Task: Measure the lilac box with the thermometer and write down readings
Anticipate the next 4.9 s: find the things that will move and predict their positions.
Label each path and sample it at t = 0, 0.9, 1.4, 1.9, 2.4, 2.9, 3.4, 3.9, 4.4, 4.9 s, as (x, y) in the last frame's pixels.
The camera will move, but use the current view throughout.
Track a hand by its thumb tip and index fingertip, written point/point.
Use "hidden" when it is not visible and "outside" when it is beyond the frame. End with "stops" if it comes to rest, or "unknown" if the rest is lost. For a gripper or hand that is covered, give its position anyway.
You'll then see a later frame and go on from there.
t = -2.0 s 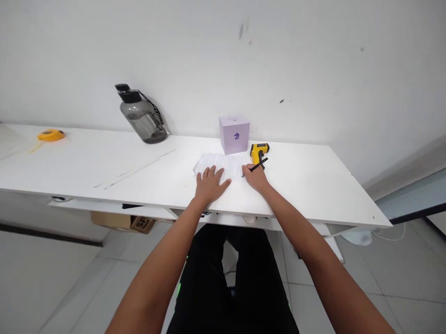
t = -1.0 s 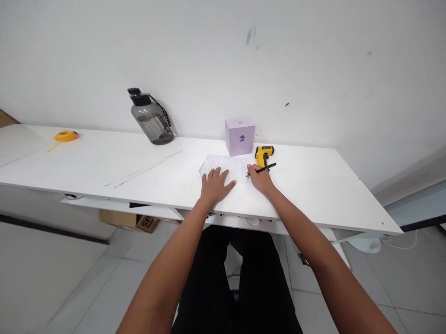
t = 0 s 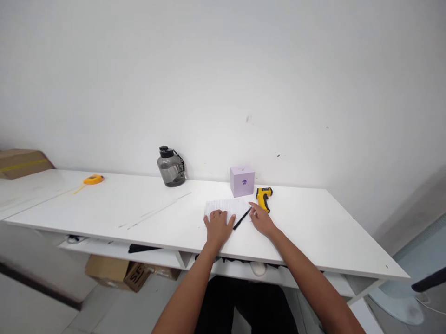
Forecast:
black pen: (242, 219) (242, 219) (242, 219) (241, 215) (235, 213) (235, 214) (237, 215) (239, 212) (256, 209) (252, 209)
yellow infrared thermometer: (263, 197) (272, 190) (253, 198) (250, 195) (256, 195) (260, 197) (260, 198) (262, 203) stops
left hand: (233, 216)/(227, 215) (236, 219)/(229, 214) (233, 219)/(228, 213) (239, 223)/(230, 214) (234, 220)/(229, 214) (228, 220)/(232, 216) (229, 219)/(232, 218) (231, 214)/(234, 218) (227, 216)/(225, 215) (236, 221)/(218, 210)
right hand: (252, 213)/(247, 204) (265, 193)/(267, 190) (249, 202)/(251, 198) (244, 201)/(248, 196) (249, 198)/(256, 193) (258, 204)/(262, 198) (258, 204)/(262, 200) (243, 211)/(242, 209) (248, 200)/(244, 204) (241, 207)/(242, 216)

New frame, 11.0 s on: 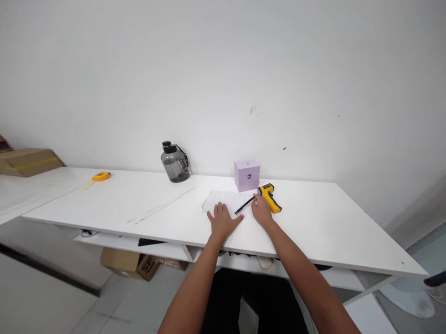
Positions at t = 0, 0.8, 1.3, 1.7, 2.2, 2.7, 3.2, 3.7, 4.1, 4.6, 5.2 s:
black pen: (245, 204) (247, 195) stops
printed paper sheet: (229, 202) (229, 203) (229, 222) (232, 186) (244, 238) (241, 233) (245, 234) (243, 234) (243, 234) (241, 228) (243, 232)
left hand: (242, 215)/(224, 204) (226, 211)/(230, 207) (210, 210)/(217, 199) (200, 210)/(218, 199) (236, 273)/(235, 247) (241, 241)/(239, 227) (244, 241)/(239, 228) (245, 243)/(239, 227) (248, 250)/(239, 227) (250, 267)/(241, 229) (258, 257)/(240, 221)
right hand: (255, 202)/(253, 194) (265, 197)/(266, 192) (264, 200)/(266, 193) (269, 201)/(271, 195) (272, 199)/(275, 195) stops

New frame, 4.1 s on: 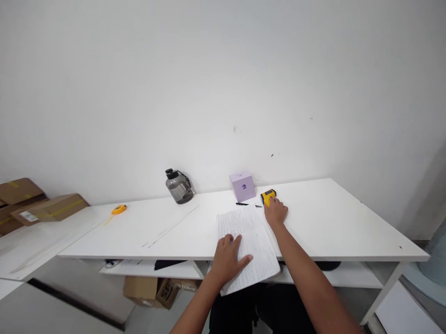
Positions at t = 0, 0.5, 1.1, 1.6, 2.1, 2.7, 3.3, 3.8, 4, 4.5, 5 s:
black pen: (247, 204) (247, 204) (247, 204) (247, 204) (247, 204) (247, 204) (247, 201) (256, 182) (264, 196) (274, 212) (271, 215)
printed paper sheet: (246, 242) (243, 237) (245, 242) (246, 236) (240, 235) stops
left hand: (250, 256)/(240, 236) (254, 273)/(243, 238) (259, 261)/(241, 230) (256, 249)/(244, 226) (249, 212)/(244, 205) unknown
right hand: (267, 205)/(271, 200) (267, 205)/(270, 200) (267, 205)/(271, 199) (271, 208)/(274, 199) (264, 201)/(266, 192) (263, 201)/(261, 198) (259, 202)/(253, 197) (263, 189)/(261, 188) (263, 200)/(266, 201) (257, 211)/(263, 222) (257, 216)/(268, 220)

